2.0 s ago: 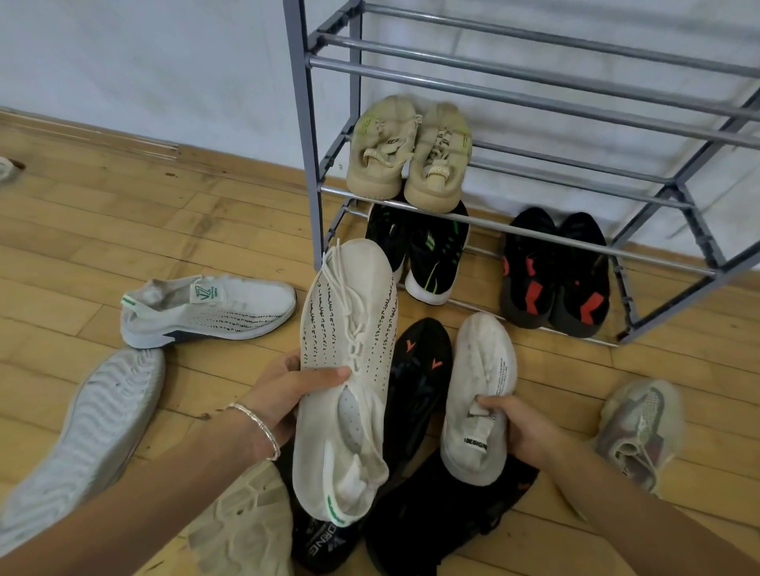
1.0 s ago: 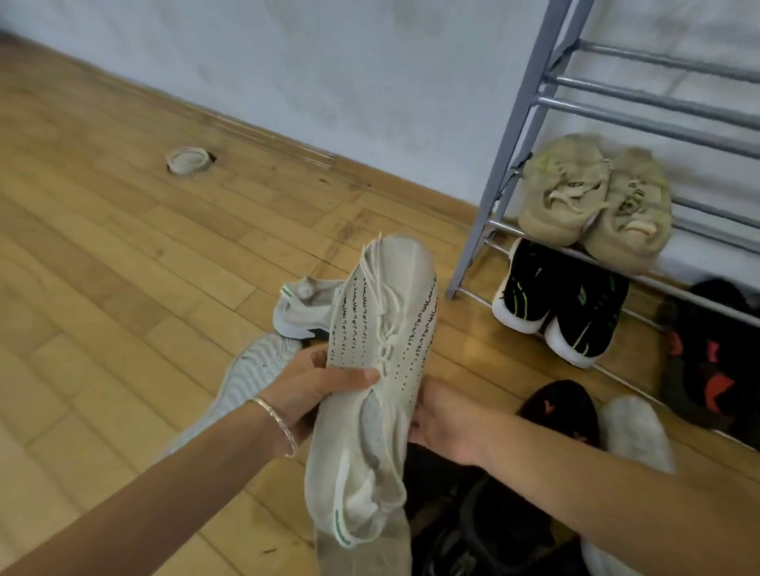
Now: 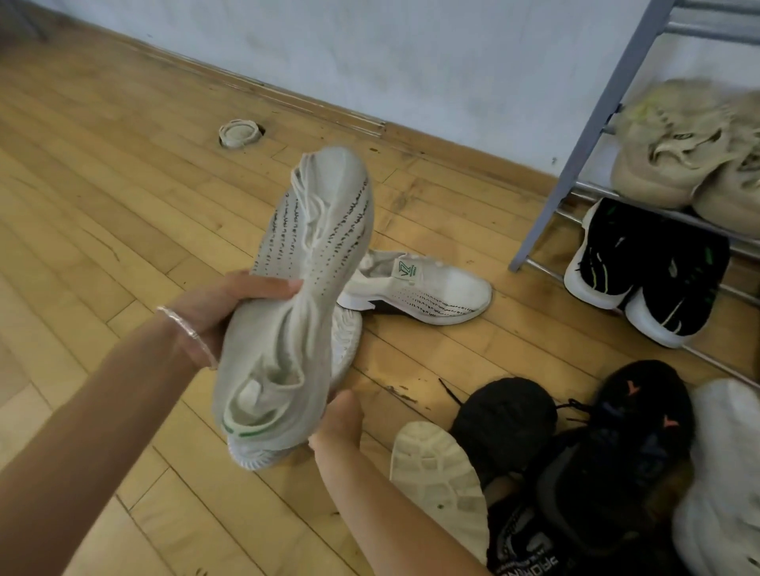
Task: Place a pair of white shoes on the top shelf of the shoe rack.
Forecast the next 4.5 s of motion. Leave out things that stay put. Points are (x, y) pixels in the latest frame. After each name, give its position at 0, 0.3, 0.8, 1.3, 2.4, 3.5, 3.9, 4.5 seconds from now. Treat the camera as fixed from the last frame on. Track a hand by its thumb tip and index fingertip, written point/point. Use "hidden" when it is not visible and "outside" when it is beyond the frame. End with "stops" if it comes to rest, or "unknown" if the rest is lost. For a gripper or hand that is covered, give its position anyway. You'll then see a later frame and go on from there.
white knit sneaker with black dashes and green heel stripe: (294, 303) (246, 312) (227, 319) (226, 321) (237, 336) (266, 359) (314, 365) (545, 400)
white sneaker with black lettering: (327, 374) (307, 380) (304, 381) (304, 381) (324, 375) (321, 400) (430, 421) outside
left hand: (294, 315)/(316, 312) (238, 332)/(263, 324) (212, 343)/(244, 333) (206, 352)/(239, 334) (225, 370)/(253, 351) (272, 387)/(286, 358) (325, 349)/(327, 352) (588, 400)/(559, 375)
right hand: (312, 405)/(311, 403) (292, 399)/(313, 405) (287, 393)/(307, 404) (275, 392)/(304, 401) (305, 398)/(315, 379) (321, 395)/(341, 382) unknown

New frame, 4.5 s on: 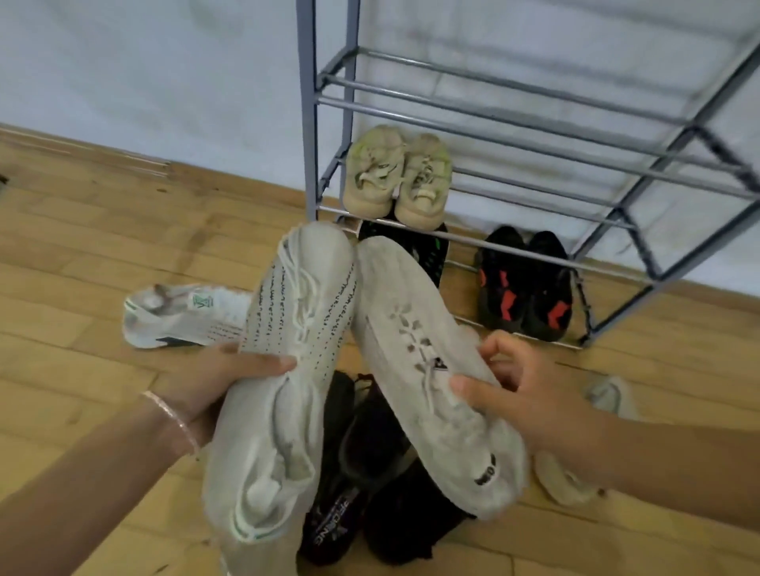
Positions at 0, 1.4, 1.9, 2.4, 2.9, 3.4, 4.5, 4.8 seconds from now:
white knit sneaker with black dashes and green heel stripe: (285, 380) (301, 387) (272, 381) (212, 380) (191, 390) (234, 435) (257, 473) (255, 473)
white sneaker with black lettering: (437, 374) (425, 409) stops
beige sneaker with gray and pink panels: (261, 556) (261, 556) (261, 556) (253, 555) (361, 483) (362, 460) (343, 498) (338, 505)
left hand: (302, 369)/(304, 358) (312, 383)/(311, 371) (287, 380)/(285, 364) (229, 378)/(228, 367) (198, 388)/(210, 377) (245, 438)/(256, 415) (268, 459)/(262, 445) (268, 447)/(253, 442)
right hand: (444, 380)/(464, 373) (432, 409)/(444, 414) (428, 417)/(437, 388) outside/(292, 505) (376, 527)/(328, 492) (382, 482)/(330, 461) (362, 548)/(337, 492) (359, 557)/(340, 500)

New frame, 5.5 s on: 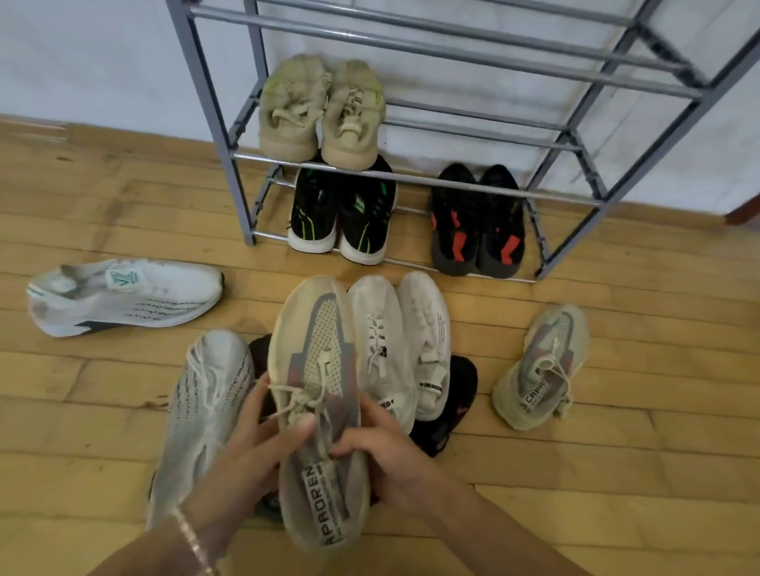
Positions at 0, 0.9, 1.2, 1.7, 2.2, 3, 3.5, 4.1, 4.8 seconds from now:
white sneaker with black lettering: (381, 350) (381, 350) (381, 350) (381, 350) (381, 350) (381, 350) (381, 350) (381, 350) (367, 361)
beige sneaker with gray and pink panels: (317, 410) (400, 337) (424, 333) (426, 330) (511, 266) (519, 128) (492, 143) (508, 138) (508, 138)
beige sneaker with gray and pink panels: (541, 367) (542, 365) (544, 358) (558, 365) (601, 296) (569, 155) (554, 155) (578, 149) (578, 149)
left hand: (317, 420)/(304, 372) (385, 373)/(398, 352) (416, 373)/(417, 350) (420, 362)/(421, 340) (477, 295)/(484, 285) (492, 138)/(508, 150) (474, 142)/(461, 151) (377, 278)/(374, 246) (378, 357)/(339, 352)
right hand: (331, 459)/(313, 396) (536, 353)/(558, 374) (535, 344)/(565, 362) (567, 349)/(574, 344) (596, 266)/(607, 243) (582, 141)/(566, 147) (575, 134)/(572, 145) (493, 283)/(489, 260) (420, 348)/(425, 349)

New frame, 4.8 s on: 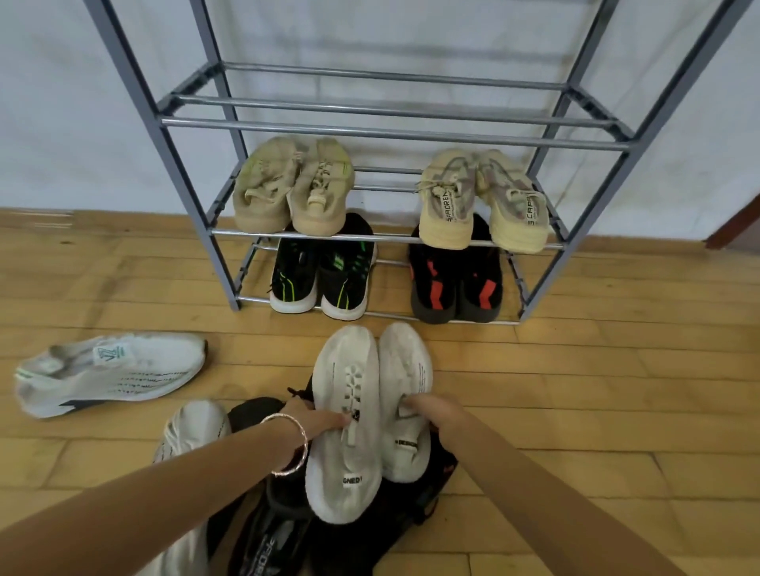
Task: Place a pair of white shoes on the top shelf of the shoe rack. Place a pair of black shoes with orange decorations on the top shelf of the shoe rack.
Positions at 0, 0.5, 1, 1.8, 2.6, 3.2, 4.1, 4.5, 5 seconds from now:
white sneaker with black lettering: (405, 401) (442, 377) (471, 365) (589, 117) (559, 103) (572, 109) stops
white sneaker with black lettering: (344, 423) (323, 387) (372, 364) (468, 121) (476, 105) (486, 103) stops
black sneaker with orange Y marks: (290, 491) (290, 491) (290, 491) (290, 491) (290, 491) (290, 491) (324, 424) (392, 423) (505, 522)
black sneaker with orange Y marks: (386, 511) (386, 511) (386, 511) (386, 511) (386, 511) (386, 511) (386, 511) (386, 511) (389, 492)
left hand: (354, 419)/(319, 414) (332, 376)/(336, 379) (400, 385)/(391, 356) (478, 109)/(490, 106) (473, 72)/(450, 64) (332, 250)/(323, 216) (332, 453)/(306, 411) (390, 454)/(380, 398) (399, 480)/(376, 439)
right hand: (399, 404)/(407, 404) (449, 374)/(443, 376) (481, 361)/(466, 358) (616, 108)/(576, 99) (592, 75)/(571, 82) (558, 226)/(550, 213) (413, 444)/(406, 429) (412, 413)/(404, 410) (519, 512)/(507, 495)

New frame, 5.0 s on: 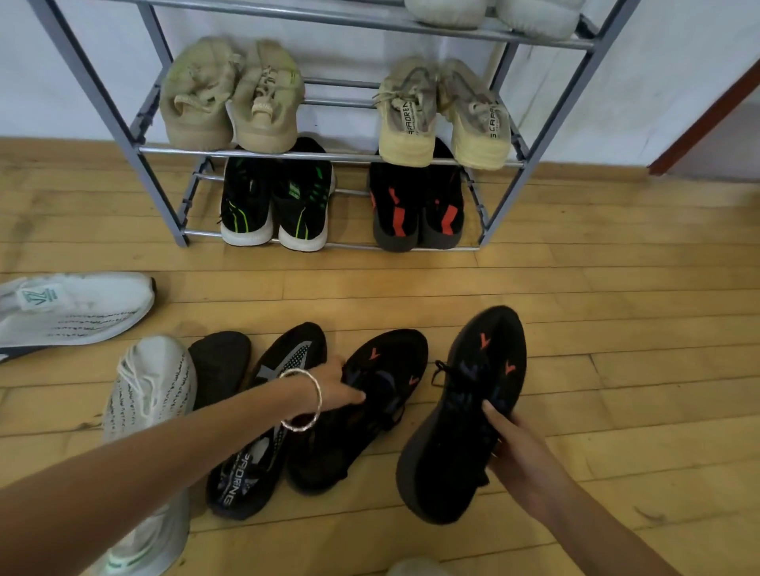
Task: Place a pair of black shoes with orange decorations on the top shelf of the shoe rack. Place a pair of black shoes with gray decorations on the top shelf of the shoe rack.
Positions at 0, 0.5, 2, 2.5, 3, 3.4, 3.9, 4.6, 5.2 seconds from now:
black sneaker with orange Y marks: (465, 413) (448, 450) hidden outside outside outside stops
black sneaker with orange Y marks: (360, 406) (371, 417) hidden outside outside outside stops
black sneaker with gray mesh pattern: (267, 422) (267, 422) (267, 422) (267, 422) (267, 422) (267, 422) (267, 422) (247, 418) (206, 419)
left hand: (368, 393)/(344, 361) (374, 424)/(345, 390) unknown
right hand: (478, 406)/(467, 395) (462, 437)/(460, 430) unknown

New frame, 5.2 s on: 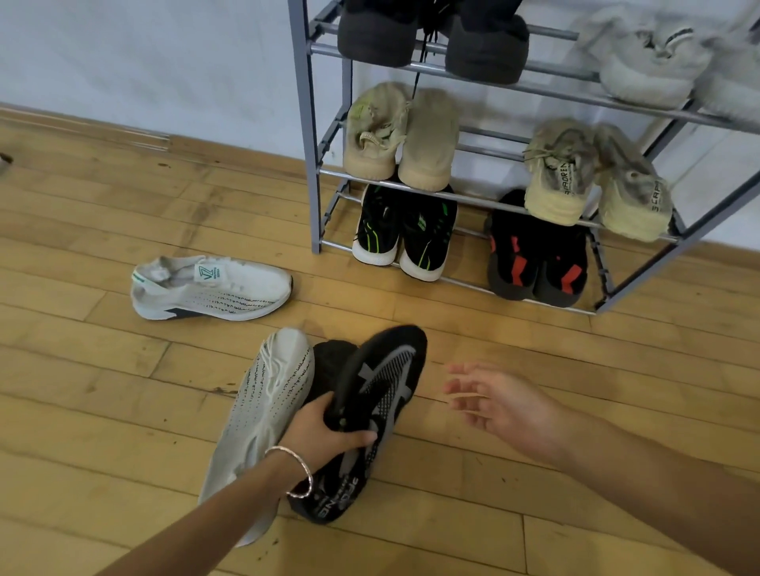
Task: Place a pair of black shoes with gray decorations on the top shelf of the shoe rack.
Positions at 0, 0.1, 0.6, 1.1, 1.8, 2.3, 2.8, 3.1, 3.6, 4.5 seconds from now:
black sneaker with gray mesh pattern: (360, 422) (338, 398) (272, 372) (258, 362) (279, 372) (291, 378) (312, 386) (325, 391) (469, 228) outside
black sneaker with gray mesh pattern: (330, 366) (330, 366) (330, 366) (299, 409) (412, 405) (407, 408) (400, 402) (422, 386) (540, 281) outside
left hand: (376, 438)/(362, 406) (357, 415)/(341, 387) (297, 387)/(281, 361) (278, 383)/(266, 356) (301, 393)/(286, 364) (308, 397)/(292, 370) (330, 402)/(312, 377) (354, 397)/(333, 379) (513, 268)/(454, 262) outside
right hand: (459, 381)/(440, 374) (466, 378)/(446, 377) (312, 433)/(303, 434) (284, 409)/(301, 412) (395, 393)/(401, 377) (415, 394)/(457, 385) (397, 404)/(404, 403) (421, 394)/(425, 380) (563, 287)/(554, 266) outside

